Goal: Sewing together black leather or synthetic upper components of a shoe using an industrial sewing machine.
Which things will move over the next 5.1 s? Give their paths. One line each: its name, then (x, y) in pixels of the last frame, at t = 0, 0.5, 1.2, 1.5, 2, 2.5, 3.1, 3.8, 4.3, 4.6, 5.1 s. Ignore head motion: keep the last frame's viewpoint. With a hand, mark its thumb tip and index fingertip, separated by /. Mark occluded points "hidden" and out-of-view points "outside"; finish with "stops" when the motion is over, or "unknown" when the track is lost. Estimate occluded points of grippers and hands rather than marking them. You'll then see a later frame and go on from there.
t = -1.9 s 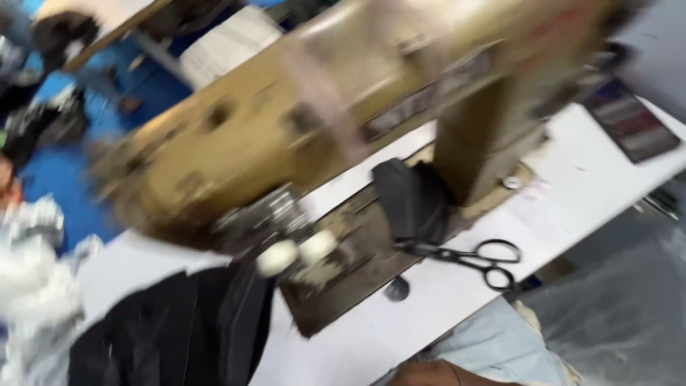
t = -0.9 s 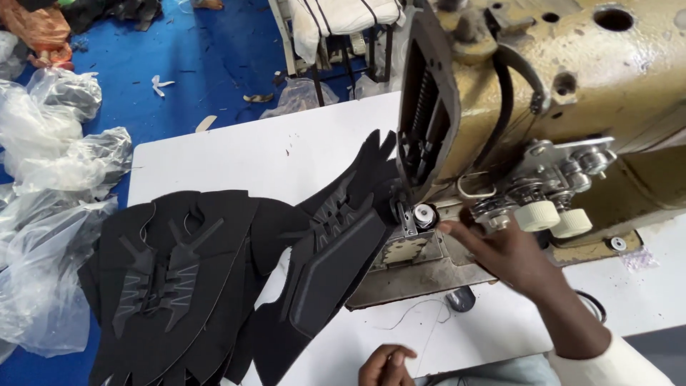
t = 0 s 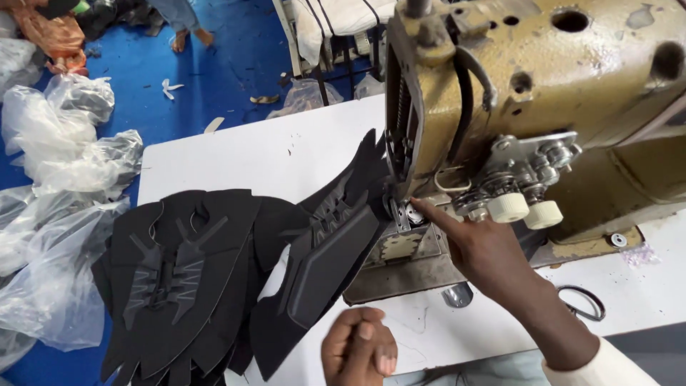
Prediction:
black-handled scissors: (573, 302) (573, 302) (526, 288) (516, 336) (470, 335) (502, 279) (488, 271) stops
metal bobbin cover plate: (458, 294) (458, 294) (458, 294) (458, 294) (458, 294) (458, 294) (471, 239) (426, 216) (424, 221) (424, 222) (422, 214)
left hand: (366, 323)/(381, 316) (385, 342)/(395, 341) (383, 377)/(390, 375) (380, 365)/(390, 363) outside/(375, 385) unknown
right hand: (451, 239)/(416, 198) (452, 264)/(423, 232) (560, 322)/(541, 281) (530, 374)/(520, 333) (492, 365)/(477, 332) (525, 310)/(507, 274) (470, 220)/(477, 226) (418, 211)/(434, 209) (425, 226)/(436, 215) (439, 216)/(439, 198) (406, 177)/(406, 148)

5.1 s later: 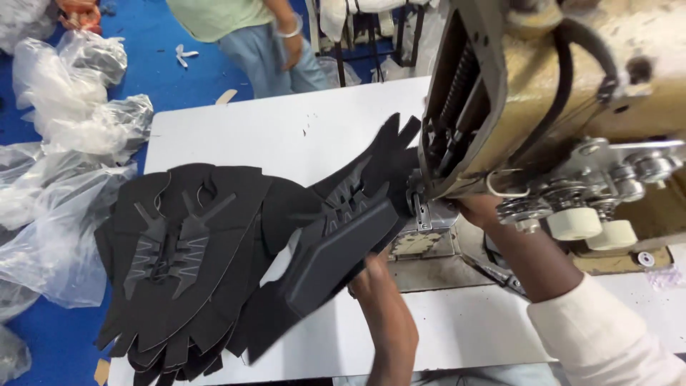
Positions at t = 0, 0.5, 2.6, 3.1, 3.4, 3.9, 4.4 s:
black shoe upper with side panel: (338, 231) (392, 173) (406, 170) (408, 187) (422, 203) (427, 215) (425, 224)
left hand: (376, 260)/(359, 228) (400, 175)/(399, 164) (421, 200)/(413, 174) (426, 209)/(379, 175) (418, 217)/(409, 180) (422, 220)/(417, 189) (424, 224)/(410, 193)
right hand: (429, 175)/(432, 144) (478, 242)/(488, 235) unknown

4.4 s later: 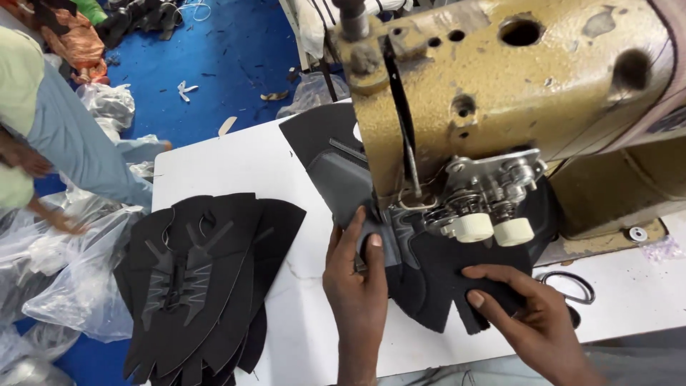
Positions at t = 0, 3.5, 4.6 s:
left hand: (375, 237)/(361, 208) (384, 267)/(352, 238) (386, 267)/(347, 242)
right hand: (475, 297)/(471, 276) outside (539, 377)/(518, 357)

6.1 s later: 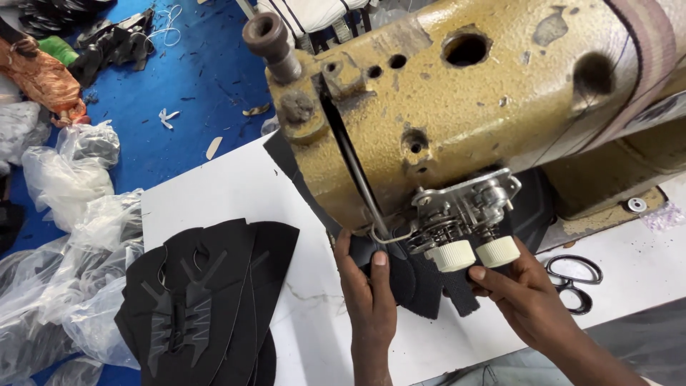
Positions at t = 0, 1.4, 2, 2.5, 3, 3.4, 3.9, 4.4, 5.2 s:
black-handled scissors: (565, 281) (507, 267) (539, 266) (592, 271) (551, 278) stops
black shoe upper with side panel: (391, 257) (293, 210) (326, 224) stops
black shoe upper with lace trim: (184, 316) (184, 316) (184, 316) (182, 316) (269, 358) outside (381, 375) (404, 371) (378, 368)
dark grey side panel: hidden (490, 250) (490, 250) (467, 254) (447, 257) (433, 260) outside (317, 365) (308, 359)
left hand: (378, 253)/(353, 226) (362, 266)/(312, 231) (350, 282)/(321, 245) (230, 345)/(173, 333) unknown
right hand: (480, 268)/(475, 238) (518, 285)/(510, 257) (557, 292)/(548, 262) (526, 284)/(519, 261) (474, 221)/(478, 195) (497, 267)/(495, 248) (410, 378)/(398, 357) (384, 358)/(372, 320) (368, 315)/(358, 275)

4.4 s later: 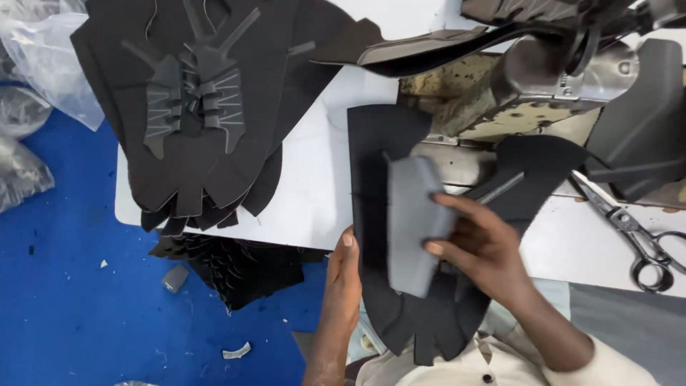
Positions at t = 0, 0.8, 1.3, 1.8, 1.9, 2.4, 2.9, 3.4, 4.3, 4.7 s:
black shoe upper with lace trim: (445, 263) (437, 249) (459, 259) (459, 266) (448, 270) (455, 287) (527, 317) (571, 310) (528, 239) (568, 187)
dark grey side panel: (414, 225) (385, 212) (412, 218) (409, 230) (402, 236) (442, 252) (544, 288) (660, 261) outside outside
left hand: (349, 235)/(362, 223) (377, 252)/(376, 227) (385, 258)/(385, 231) (378, 247)/(365, 213) (371, 218)/(358, 200) (399, 232)/(383, 226) (451, 262)/(437, 234) (498, 238)/(505, 192) (534, 162)/(542, 141) (540, 122)/(552, 110)
right hand: (438, 243)/(442, 199) (468, 193)/(490, 137) (432, 219)/(456, 144) (422, 229)/(452, 162) (410, 235)/(428, 175) (466, 248)/(485, 183) (514, 259)/(486, 218) (554, 218)/(540, 184) (593, 170)/(598, 139) (607, 190)/(612, 132)

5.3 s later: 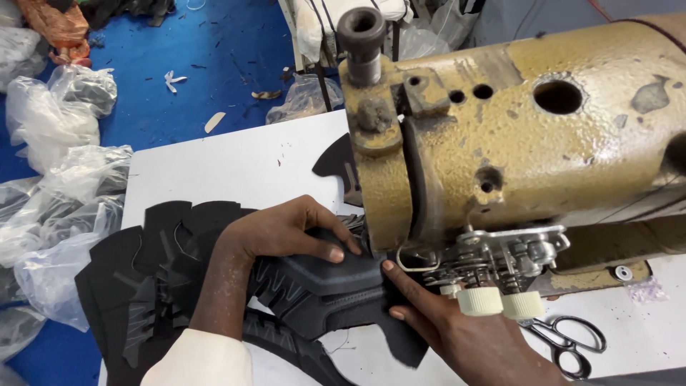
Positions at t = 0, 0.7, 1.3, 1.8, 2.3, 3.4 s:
black shoe upper with lace trim: (300, 311) (323, 326) (358, 355) (381, 342) (389, 323) (397, 318)
dark grey side panel: (332, 270) (339, 275) (346, 300) (360, 289) (361, 273) (351, 259)
left hand: (340, 261)/(357, 251) (342, 260)/(353, 244) (342, 283)/(342, 263) (346, 271)/(343, 254) (353, 251)/(331, 225) (350, 276)/(343, 248)
right hand: (397, 319)/(384, 263) (419, 323)/(391, 265) (475, 272)/(426, 258) (454, 274)/(461, 241) (454, 284)/(452, 261) (420, 287)/(417, 270)

